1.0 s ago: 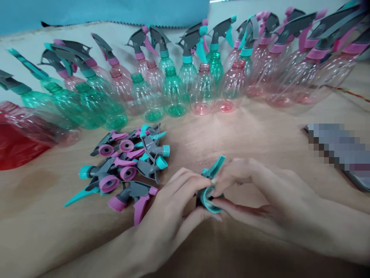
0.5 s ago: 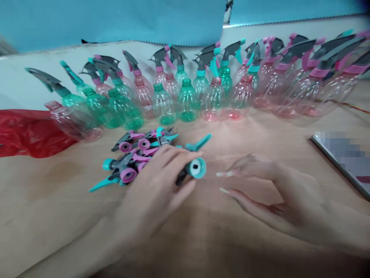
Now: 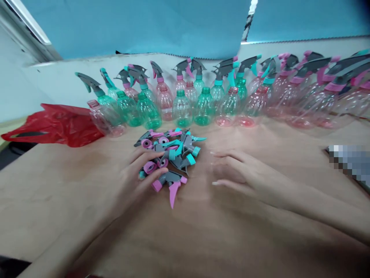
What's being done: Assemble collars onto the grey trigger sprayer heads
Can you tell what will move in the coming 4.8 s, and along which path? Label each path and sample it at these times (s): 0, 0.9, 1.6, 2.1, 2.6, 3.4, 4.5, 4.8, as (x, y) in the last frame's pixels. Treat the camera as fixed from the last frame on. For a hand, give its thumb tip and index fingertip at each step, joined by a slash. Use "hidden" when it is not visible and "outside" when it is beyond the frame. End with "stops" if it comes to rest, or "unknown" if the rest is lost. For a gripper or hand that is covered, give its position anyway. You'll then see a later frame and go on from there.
grey sprayer head with teal trigger and collar: (169, 154) hidden hidden (191, 155) (190, 152) hidden (269, 184) (263, 176)
grey sprayer head with pink trigger and collar: (149, 166) (149, 166) (149, 166) (149, 166) (129, 190) hidden (134, 174) (134, 174)
left hand: (166, 170)/(165, 155) (175, 183)/(171, 157) (205, 182)/(201, 154) (199, 166)/(198, 152) (139, 177)/(140, 158) (162, 188)/(162, 159) (264, 183)/(261, 178) (239, 166)/(237, 164)
right hand: (217, 184)/(211, 165) (181, 182)/(179, 145) (246, 224)/(232, 175) (202, 173)/(196, 142) (181, 159)/(188, 151) unknown

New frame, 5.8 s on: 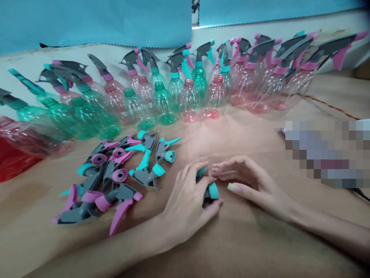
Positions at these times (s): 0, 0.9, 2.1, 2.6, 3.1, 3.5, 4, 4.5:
grey sprayer head with teal trigger and collar: (207, 188) (205, 181) (201, 177) (203, 173) (197, 171) stops
left hand: (219, 199)/(220, 183) (226, 202)/(216, 177) (208, 188)/(211, 173) (204, 186)/(211, 168) (200, 181)/(203, 165) (200, 181)/(202, 165) (204, 180)/(204, 167) (199, 183)/(204, 167)
right hand: (230, 189)/(226, 172) (234, 180)/(232, 180) unknown

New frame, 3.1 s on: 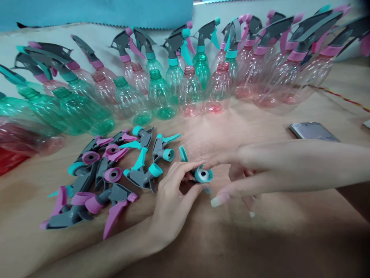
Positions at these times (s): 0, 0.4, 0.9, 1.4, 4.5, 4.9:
grey sprayer head with teal trigger and collar: (197, 172) (197, 173) (199, 172) (197, 174) (210, 176) (211, 179)
left hand: (201, 183)/(205, 167) (201, 183)/(203, 166) (205, 183)/(205, 168) (200, 185)/(206, 169) (216, 190)/(220, 178) (215, 191)/(222, 179)
right hand: (223, 208)/(225, 209) (226, 213)/(221, 219) (227, 205)/(236, 212) (217, 197)/(214, 199) (325, 172)/(369, 155) (336, 182)/outside

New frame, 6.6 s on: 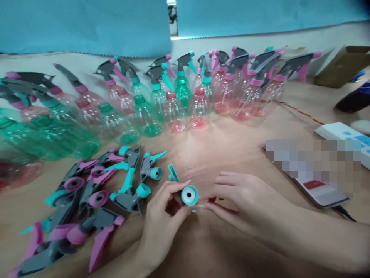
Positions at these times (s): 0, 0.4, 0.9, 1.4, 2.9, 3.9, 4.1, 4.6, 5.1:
grey sprayer head with teal trigger and collar: (184, 192) (178, 194) (169, 190) (167, 188) (171, 186) (175, 191) (176, 192) (176, 191) (172, 191)
left hand: (190, 203)/(190, 188) (191, 205)/(186, 192) (185, 202)/(181, 189) (184, 199)/(181, 188) (191, 200)/(186, 188) (199, 207)/(190, 190) (199, 208)/(191, 191) (192, 206)/(191, 189) (186, 207)/(191, 190)
right hand: (205, 204)/(202, 210) (202, 201)/(206, 216) (185, 205)/(192, 227) (184, 202)/(179, 197) (211, 192)/(193, 191) (200, 195)/(194, 196) (200, 199)/(195, 195) (197, 196)/(194, 199) (192, 195)/(188, 200)

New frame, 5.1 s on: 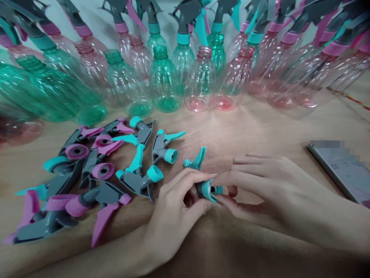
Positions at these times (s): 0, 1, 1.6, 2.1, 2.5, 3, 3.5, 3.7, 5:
grey sprayer head with teal trigger and collar: (203, 184) (204, 183) (204, 181) (209, 182) (207, 167) (272, 126) (268, 137) stops
grey sprayer head with teal trigger and collar: (163, 148) (163, 148) (163, 148) (163, 148) (163, 148) (163, 148) (168, 151) (179, 149) (187, 193)
left hand: (205, 200)/(217, 182) (205, 200)/(216, 183) (208, 197)/(218, 181) (213, 200)/(223, 180) (212, 193)/(220, 165) (185, 181)/(196, 171) (173, 163)/(179, 152) (185, 162)/(189, 153) (198, 202)/(202, 189)
right hand: (224, 191)/(215, 194) (224, 190)/(217, 190) (220, 191)/(222, 198) (219, 198)/(217, 193) (212, 186)/(208, 170) (271, 140)/(265, 133) (263, 164)/(255, 152) (250, 198)/(235, 175) (210, 229)/(198, 230)

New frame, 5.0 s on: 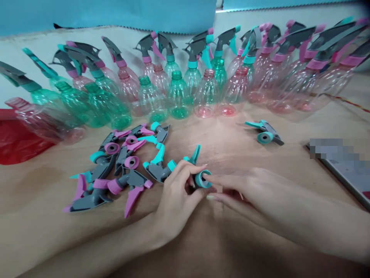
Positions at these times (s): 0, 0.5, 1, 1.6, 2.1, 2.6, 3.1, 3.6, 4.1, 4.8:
grey sprayer head with teal trigger and collar: (197, 176) (199, 176) (208, 182) (194, 205) (203, 190) (203, 183) (202, 182) (197, 181) (202, 184) (195, 175)
left hand: (206, 185)/(209, 173) (208, 189)/(211, 176) (221, 201)/(222, 180) (213, 222)/(206, 201) (216, 207)/(212, 187) (206, 195)/(211, 187) (216, 192)/(211, 185) (205, 188)/(205, 184) (207, 194)/(208, 186) (209, 188)/(200, 177)
right hand: (216, 196)/(207, 201) (216, 180)/(216, 196) (222, 190)/(230, 188) (213, 211)/(218, 203) (216, 196)/(219, 191) (213, 196)/(218, 182) (207, 185)/(213, 177) (198, 183)/(193, 166) (201, 187)/(194, 172) (214, 178)/(218, 166)

